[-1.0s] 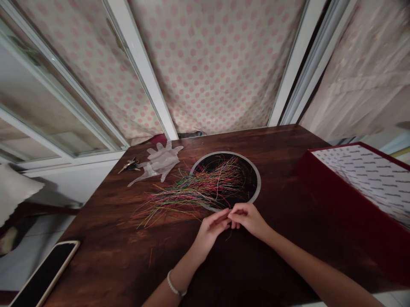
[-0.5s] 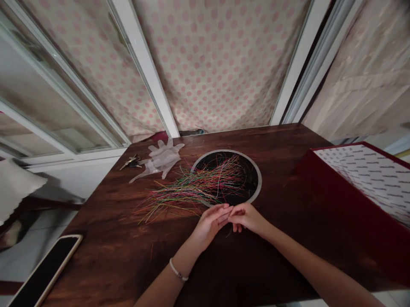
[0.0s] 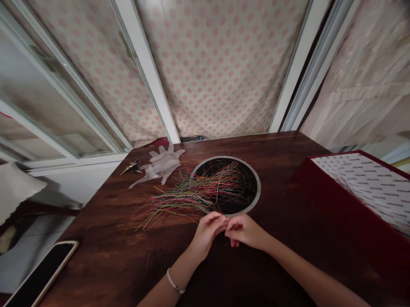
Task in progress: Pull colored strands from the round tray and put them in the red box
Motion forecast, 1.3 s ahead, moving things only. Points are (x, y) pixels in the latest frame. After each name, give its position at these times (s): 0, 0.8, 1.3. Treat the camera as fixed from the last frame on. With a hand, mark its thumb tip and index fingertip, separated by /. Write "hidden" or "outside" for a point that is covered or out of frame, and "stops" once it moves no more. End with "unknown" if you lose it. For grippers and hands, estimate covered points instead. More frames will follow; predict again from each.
thin red and green strands: (226, 225) (228, 216) (224, 215)
right hand: (226, 233)/(227, 239) (231, 216)/(230, 212) (230, 219)/(223, 219)

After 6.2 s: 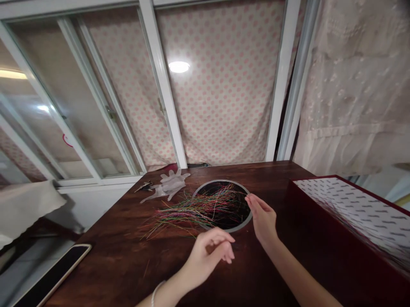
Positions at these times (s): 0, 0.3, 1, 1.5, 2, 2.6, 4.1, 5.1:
thin red and green strands: (246, 199) (229, 212) (213, 227) (214, 229) (215, 229) (216, 231) (218, 242) (207, 249)
left hand: (228, 246)/(231, 249) (221, 234)/(226, 225) (207, 222)/(212, 223) (209, 224)/(213, 225) (208, 223)/(212, 224) (213, 229)/(215, 229) (215, 240)/(215, 242) (214, 238)/(213, 240)
right hand: (250, 199)/(250, 196) (234, 210)/(233, 207) (220, 227)/(218, 225) (219, 230)/(217, 232) (218, 229)/(216, 228) (219, 229)/(218, 230) (220, 234)/(221, 242) (224, 234)/(219, 241)

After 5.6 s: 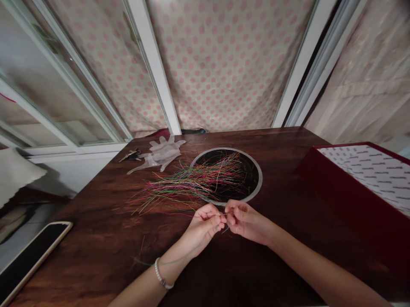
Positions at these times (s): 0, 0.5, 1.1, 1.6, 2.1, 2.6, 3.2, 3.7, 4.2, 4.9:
thin red and green strands: (210, 235) (209, 233) (210, 231) (225, 231) (229, 235) (232, 233) (227, 229) (225, 231) (220, 232) (220, 240)
left hand: (222, 217)/(218, 219) (220, 215)/(217, 217) (222, 211)/(220, 212) (228, 220)/(233, 217) (225, 216)/(229, 217) (228, 218)/(230, 221) (228, 219)/(229, 224) (228, 219)/(228, 221) (225, 215)/(227, 215) (228, 217)/(232, 220)
right hand: (237, 211)/(227, 213) (234, 215)/(228, 207) (230, 204)/(229, 206) (233, 198)/(235, 207) (233, 201)/(236, 212) (233, 207)/(233, 215) (228, 208)/(232, 217) (231, 206)/(234, 215) stops

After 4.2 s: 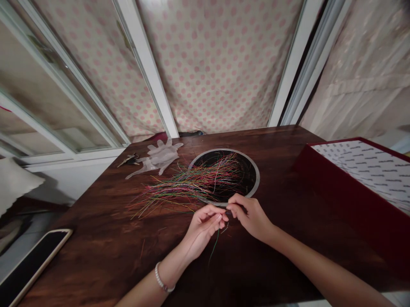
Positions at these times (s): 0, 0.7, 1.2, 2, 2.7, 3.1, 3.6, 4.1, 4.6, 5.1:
thin red and green strands: (218, 232) (219, 240) (219, 240) (216, 211) (214, 213) (205, 205) (190, 209) (199, 213) (222, 222) (220, 220)
left hand: (222, 214)/(225, 215) (226, 217)/(230, 220) (230, 221)/(230, 227) (212, 203)/(213, 200) (213, 205)/(214, 203) (196, 194)/(195, 190) (180, 189)/(180, 186) (191, 190)/(192, 188) (214, 205)/(220, 206) (215, 205)/(220, 208)
right hand: (230, 205)/(232, 214) (229, 206)/(230, 215) (227, 209)/(231, 217) (220, 210)/(216, 223) (218, 220)/(217, 229) (220, 209)/(214, 218) (224, 207)/(219, 215) (218, 217)/(214, 224) (217, 218)/(222, 233) (218, 218)/(225, 234)

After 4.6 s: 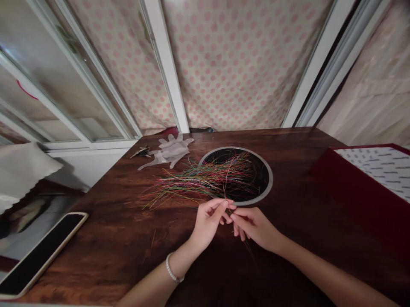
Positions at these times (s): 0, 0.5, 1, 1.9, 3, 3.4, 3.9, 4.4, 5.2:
thin red and green strands: (236, 220) (234, 218) (233, 219) (237, 230) (235, 233) (238, 234) (240, 235) (240, 240) (227, 229)
left hand: (229, 202)/(234, 204) (230, 203)/(234, 206) (229, 202)/(233, 207) (234, 208)/(235, 216) (235, 211)/(233, 220) (235, 217)/(234, 225) (237, 227)/(237, 233) (238, 230)/(241, 235) (237, 209)/(236, 215)
right hand: (231, 216)/(235, 232) (231, 215)/(239, 233) (233, 219)/(238, 234) (233, 219)/(237, 225) (234, 216)/(236, 226) (235, 212)/(237, 217) (242, 200)/(241, 208) (244, 200)/(243, 208) (239, 201)/(238, 207)

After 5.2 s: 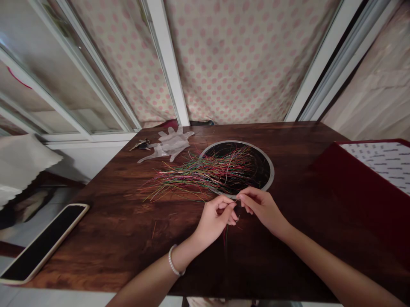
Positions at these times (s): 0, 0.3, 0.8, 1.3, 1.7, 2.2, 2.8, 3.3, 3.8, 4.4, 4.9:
thin red and green strands: (227, 222) (225, 222) (223, 223) (221, 222) (227, 221) (220, 226) (225, 226) (223, 229) (224, 232) (226, 230) (224, 228)
left hand: (238, 203)/(237, 209) (236, 204)/(236, 209) (236, 213)/(234, 215) (236, 202)/(233, 209) (237, 208)/(234, 215) (236, 207)/(235, 211) (242, 213)/(240, 213) (241, 210)/(243, 216) (242, 212)/(242, 218) (240, 208)/(241, 214) (239, 206)/(241, 212)
right hand: (240, 195)/(239, 201) (237, 201)/(239, 203) (245, 204)/(239, 213) (237, 200)/(236, 204) (240, 201)/(244, 210) (238, 202)/(240, 209) (240, 204)/(242, 212) (240, 201)/(242, 210) (241, 199)/(243, 211) (242, 197)/(239, 202) (244, 199)/(237, 199)

